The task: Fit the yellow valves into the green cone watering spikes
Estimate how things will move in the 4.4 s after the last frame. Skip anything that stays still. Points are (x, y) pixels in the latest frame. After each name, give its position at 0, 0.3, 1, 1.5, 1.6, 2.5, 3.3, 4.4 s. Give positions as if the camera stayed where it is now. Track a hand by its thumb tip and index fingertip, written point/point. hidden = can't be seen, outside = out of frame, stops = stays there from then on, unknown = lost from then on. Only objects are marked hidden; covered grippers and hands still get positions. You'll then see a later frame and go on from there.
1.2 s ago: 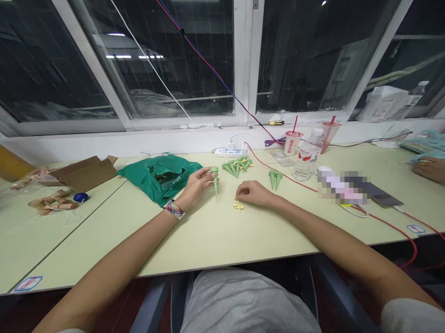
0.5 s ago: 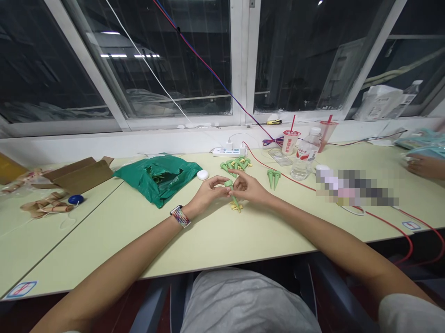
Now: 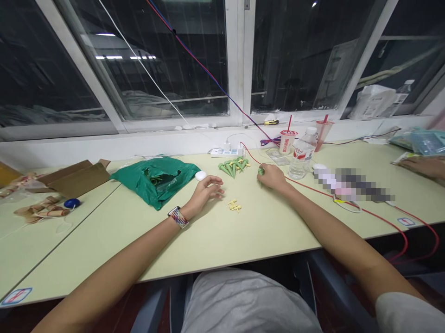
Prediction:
green cone watering spike: hidden hidden (242, 164) (220, 181) (221, 181) (227, 193) (226, 192) (219, 185)
small yellow valve: hidden hidden hidden (220, 173) (221, 173) (232, 186) (234, 183) (235, 194)
left hand: (222, 185)/(221, 182) (221, 186)/(221, 183) (221, 187)/(221, 184) (220, 177)/(219, 171) (220, 177)/(218, 171) (229, 184)/(231, 183) (227, 183)/(227, 181) (222, 181)/(221, 175)
right hand: (261, 175)/(259, 169) (259, 172)/(259, 166) (248, 164)/(245, 165) (233, 190)/(231, 192) (229, 192)/(230, 192) (229, 188)/(233, 187) (232, 185)/(235, 184) (234, 191)/(234, 194)

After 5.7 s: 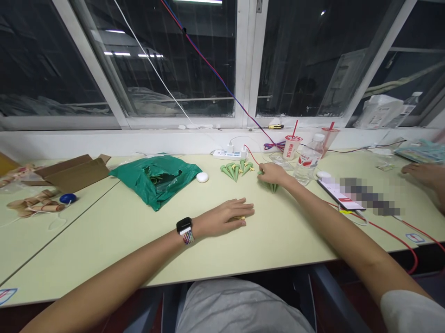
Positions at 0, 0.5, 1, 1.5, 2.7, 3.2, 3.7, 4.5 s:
green cone watering spike: (261, 172) hidden hidden hidden (270, 181) stops
green cone watering spike: hidden hidden (247, 170) (233, 190) (231, 186) (211, 169) (221, 184) (232, 187)
small yellow valve: hidden hidden hidden hidden (236, 188) (244, 186) (236, 203) hidden
left hand: (246, 225)/(258, 213) (242, 221)/(255, 218) (240, 214)/(249, 211) (229, 188)/(229, 178) (234, 193)/(235, 179) (217, 179)/(216, 163) (226, 187)/(225, 173) (231, 190)/(229, 174)
right hand: (260, 176)/(261, 174) (263, 175)/(263, 169) (254, 171)/(249, 167) (242, 188)/(235, 186) (235, 188)/(237, 189) (240, 188)/(242, 188) (237, 205)/(236, 205) (233, 193)/(235, 180)

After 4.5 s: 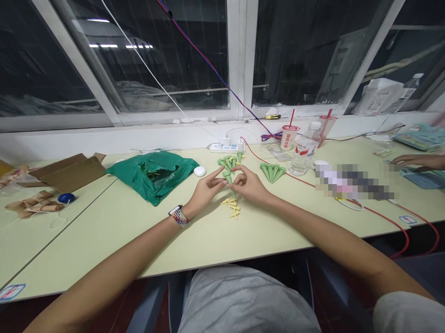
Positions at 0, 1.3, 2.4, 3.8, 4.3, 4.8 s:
green cone watering spike: (229, 179) hidden hidden (261, 170) stops
green cone watering spike: hidden hidden (225, 183) (221, 181) (212, 176) (216, 179)
small yellow valve: hidden hidden (232, 178) (241, 181) (233, 196) hidden
left hand: (228, 182)/(226, 167) (222, 185)/(225, 177) (223, 176)/(225, 170) (222, 177)/(223, 170) (215, 171)/(214, 164) (218, 175)/(218, 167)
right hand: (230, 186)/(231, 173) (247, 171)/(247, 167) (231, 182)/(232, 181) (239, 185)/(242, 181) (239, 193)/(230, 195) (237, 194)/(232, 199)

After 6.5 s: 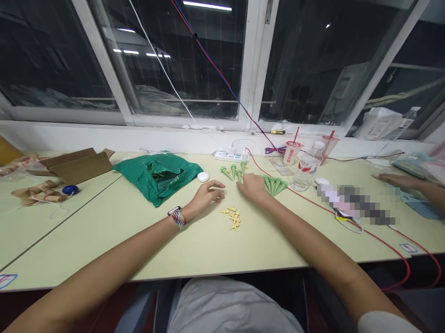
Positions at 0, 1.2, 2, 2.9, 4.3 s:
green cone watering spike: (239, 175) (226, 198) (204, 173) (223, 186) hidden
small yellow valve: hidden (229, 195) (244, 193) hidden hidden
left hand: (224, 193)/(225, 189) (233, 188)/(228, 190) (208, 166)/(199, 166) (225, 181)/(222, 177) (221, 189)/(222, 185)
right hand: (239, 183)/(244, 183) (225, 193)/(231, 191) (240, 187)/(244, 186) (227, 197)/(227, 190) (242, 184)/(240, 181)

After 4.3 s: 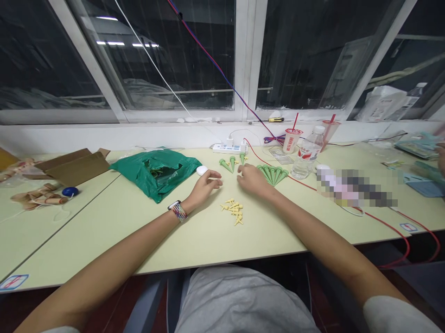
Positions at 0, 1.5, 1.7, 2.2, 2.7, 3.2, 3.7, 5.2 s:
green cone watering spike: (225, 165) (226, 185) (226, 181) (204, 165) (209, 170) (225, 179) (250, 191) (258, 178)
small yellow valve: hidden (231, 179) (231, 179) (219, 198) hidden hidden hidden hidden
left hand: (220, 181)/(221, 177) (227, 181)/(228, 177) (230, 181)/(226, 174) (203, 160)/(202, 160) (210, 166)/(206, 168) (224, 180)/(219, 174) (224, 180)/(222, 179) (222, 183)/(220, 180)
right hand: (241, 175)/(239, 172) (227, 182)/(230, 181) (227, 179)/(231, 180) (233, 185)/(233, 184) (220, 204)/(214, 203) (232, 181)/(231, 176) (258, 191)/(255, 192) (233, 166)/(234, 162)

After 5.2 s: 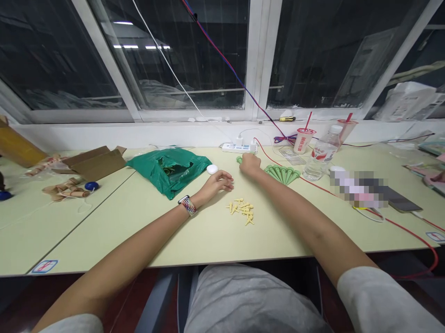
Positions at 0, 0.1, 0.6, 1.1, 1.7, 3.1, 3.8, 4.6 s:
green cone watering spike: (240, 160) (235, 162) (230, 175) (232, 183) (235, 176) (255, 194) (275, 186) (266, 182)
left hand: (232, 181)/(231, 178) (231, 178)/(226, 172) (234, 174)/(230, 174) (234, 178)/(228, 172) (239, 176)/(235, 169) (233, 176)/(237, 175) (233, 177)/(235, 178) (232, 178)/(234, 178)
right hand: (243, 165)/(243, 161) (241, 166)/(240, 161) (233, 176)/(236, 174) (231, 180)/(237, 176) (235, 175)/(238, 175) (261, 193)/(256, 192) (286, 189)/(281, 188) unknown

